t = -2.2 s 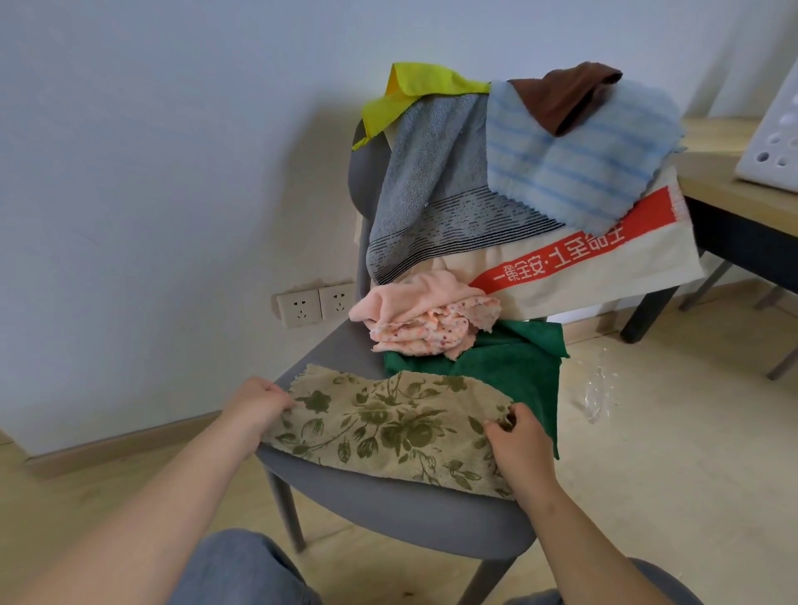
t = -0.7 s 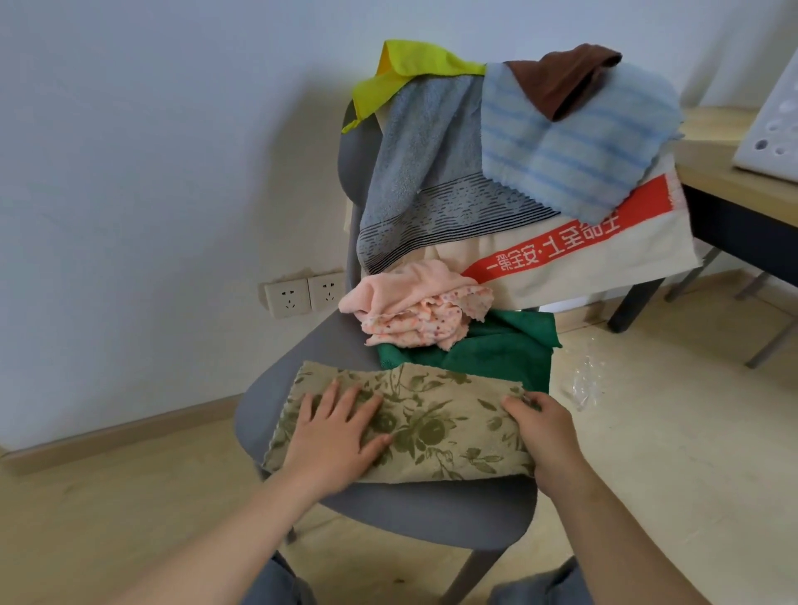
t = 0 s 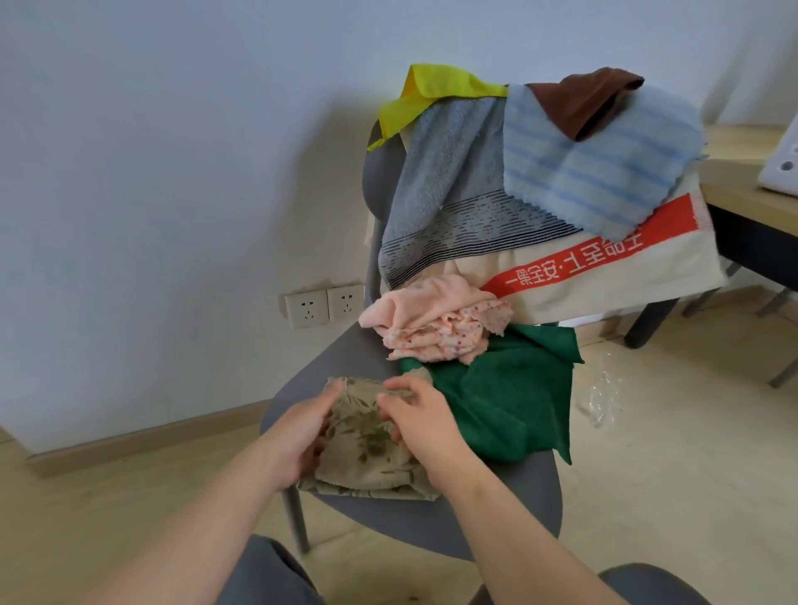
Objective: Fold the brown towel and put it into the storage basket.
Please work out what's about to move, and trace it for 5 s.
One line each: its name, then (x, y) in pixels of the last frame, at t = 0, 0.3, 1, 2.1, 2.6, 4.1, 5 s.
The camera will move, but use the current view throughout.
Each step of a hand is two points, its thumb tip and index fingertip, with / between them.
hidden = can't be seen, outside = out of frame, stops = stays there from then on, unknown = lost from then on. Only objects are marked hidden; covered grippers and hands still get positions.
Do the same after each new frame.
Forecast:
beige floral towel: (364, 443) (368, 431) (386, 454) (388, 467) (387, 432) outside outside
left hand: (350, 382)/(359, 407) (322, 405)/(347, 384) (364, 432)/(369, 417) (334, 487)/(361, 467) (341, 404)/(340, 418) outside outside
right hand: (376, 392)/(376, 383) (409, 422)/(419, 416) (417, 444)/(418, 424) (405, 527)/(405, 477) (420, 417)/(426, 443) (456, 29)/(455, 38) outside

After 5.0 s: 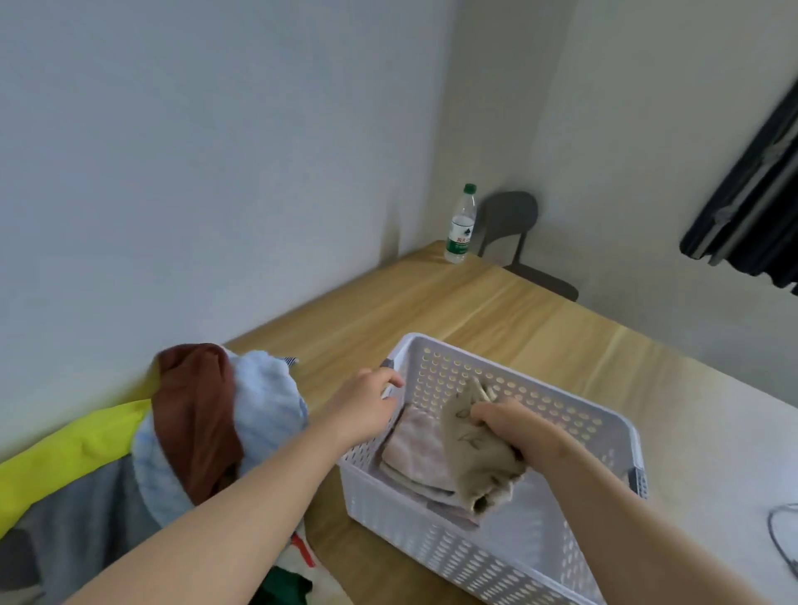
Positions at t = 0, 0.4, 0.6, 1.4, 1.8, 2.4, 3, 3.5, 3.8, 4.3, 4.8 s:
beige floral towel: (478, 449) (427, 488) (418, 497) (426, 496) hidden hidden hidden hidden hidden hidden hidden
brown towel: (197, 415) (197, 415) (197, 415) (197, 415) (197, 415) (193, 403) (57, 456) outside outside outside outside
left hand: (390, 388)/(406, 380) (378, 387)/(404, 381) (380, 387)/(403, 380) (284, 375)/(305, 371) (235, 485)/(226, 436) (180, 407)/(177, 406) outside/(3, 342) (114, 590)/(108, 594) outside outside outside
right hand: (472, 417)/(469, 421) (408, 482)/(401, 475) (401, 491)/(398, 474) (374, 347)/(367, 356) (242, 415)/(234, 423) (249, 438)/(236, 435) outside (121, 603)/outside outside outside outside

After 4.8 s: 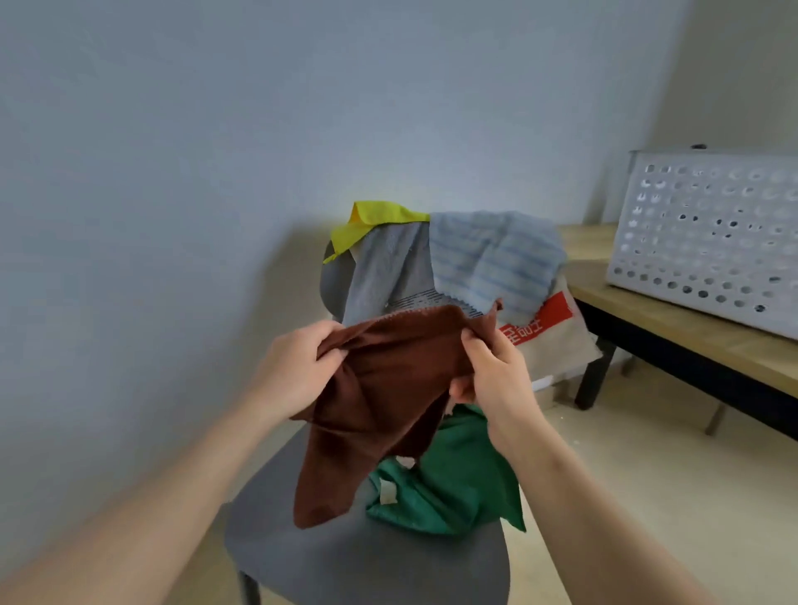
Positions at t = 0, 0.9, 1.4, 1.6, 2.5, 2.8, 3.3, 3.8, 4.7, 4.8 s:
brown towel: (384, 387) (381, 439) (378, 468) (372, 513) (376, 504) (367, 483) (361, 502) (356, 497) (359, 494) (358, 491)
left hand: (341, 344)/(354, 334) (306, 460)/(324, 449) (281, 504)/(301, 491) (280, 509)/(290, 506) (321, 505)/(293, 503) (293, 473)/(289, 469) (247, 551)/(258, 527) (255, 525)/(258, 503) (239, 520)/(246, 511) (230, 528)/(239, 522)
right hand: (464, 326)/(452, 320) (433, 464)/(440, 467) (453, 487)/(458, 507) (444, 500)/(447, 512) (454, 480)/(475, 471) (453, 484)/(449, 486) (444, 493)/(458, 516) (443, 497)/(457, 519) (458, 497)/(454, 499) (462, 490)/(457, 490)

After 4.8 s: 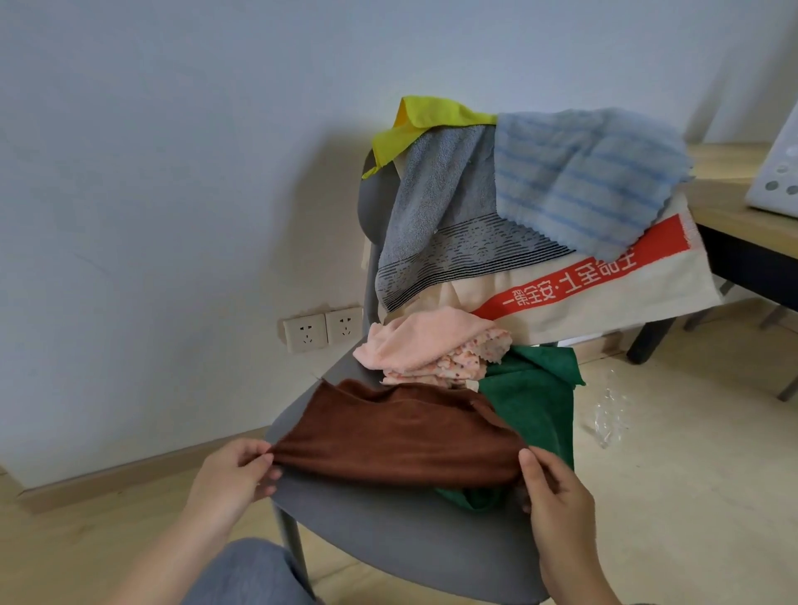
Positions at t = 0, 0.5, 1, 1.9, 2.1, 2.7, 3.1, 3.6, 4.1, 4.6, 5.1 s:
brown towel: (399, 437) (403, 455) (405, 462) (403, 446) (403, 446) (407, 444) (408, 439) (403, 448) (403, 453) (408, 449) (367, 448)
left hand: (263, 461)/(273, 457) (298, 460)/(290, 473) (327, 407)/(322, 412) (341, 386)/(332, 369) (333, 379)/(335, 364) (337, 399)/(321, 380) (309, 428)/(314, 418) (318, 457)/(316, 434) (309, 464)/(306, 437) (381, 467)/(396, 437) (326, 405)/(334, 402)
right hand: (519, 448)/(515, 448) (500, 457)/(498, 474) (501, 444)/(499, 433) (485, 419)/(493, 421) (471, 432)/(479, 421) (483, 427)/(505, 411) (505, 434)/(515, 427) (507, 498)/(510, 502) (521, 509)/(519, 498) (486, 463)/(496, 449) (396, 399)/(396, 386)

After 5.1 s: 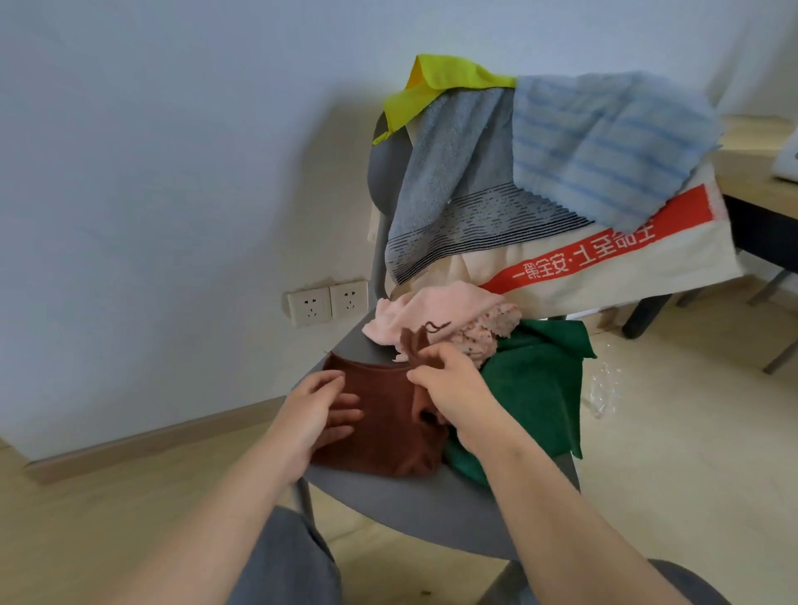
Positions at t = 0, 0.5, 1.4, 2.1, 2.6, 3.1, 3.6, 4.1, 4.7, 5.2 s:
brown towel: (384, 418) (367, 417) (359, 436) (359, 436) (369, 425) (356, 443) (355, 441) (367, 413) (370, 413) (409, 359)
left hand: (341, 376)/(349, 373) (348, 397)/(355, 377) (342, 379)/(356, 365) (328, 367)/(332, 363) (352, 453)/(353, 422) (271, 497)/(310, 472) (279, 476)/(316, 458) (327, 386)/(322, 384) (337, 380)/(326, 387) (415, 297)/(417, 281)
right hand: (413, 369)/(413, 357) (394, 393)/(388, 397) (372, 469)/(381, 469) (402, 379)/(403, 380) (353, 490)/(363, 437) (389, 526)/(386, 499) (411, 473)/(390, 456) (410, 400)/(415, 423) (419, 410)/(428, 388) (401, 326)/(403, 325)

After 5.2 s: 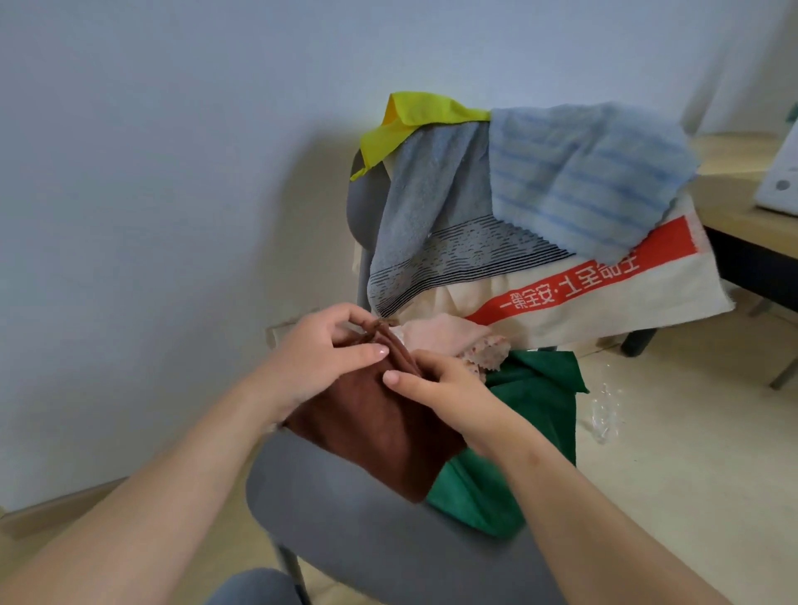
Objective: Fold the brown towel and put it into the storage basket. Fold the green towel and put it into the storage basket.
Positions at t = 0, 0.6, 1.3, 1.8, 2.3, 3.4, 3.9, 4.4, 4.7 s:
brown towel: (374, 422) outside outside outside outside outside outside hidden hidden
left hand: (390, 343)/(390, 328) (426, 22)/(415, 31) outside outside outside outside outside (427, 342)/(441, 350) (433, 420)/(436, 400)
right hand: (376, 373)/(379, 372) (472, 44)/(475, 49) outside outside outside outside outside (485, 363)/(478, 369) (449, 415)/(451, 393)

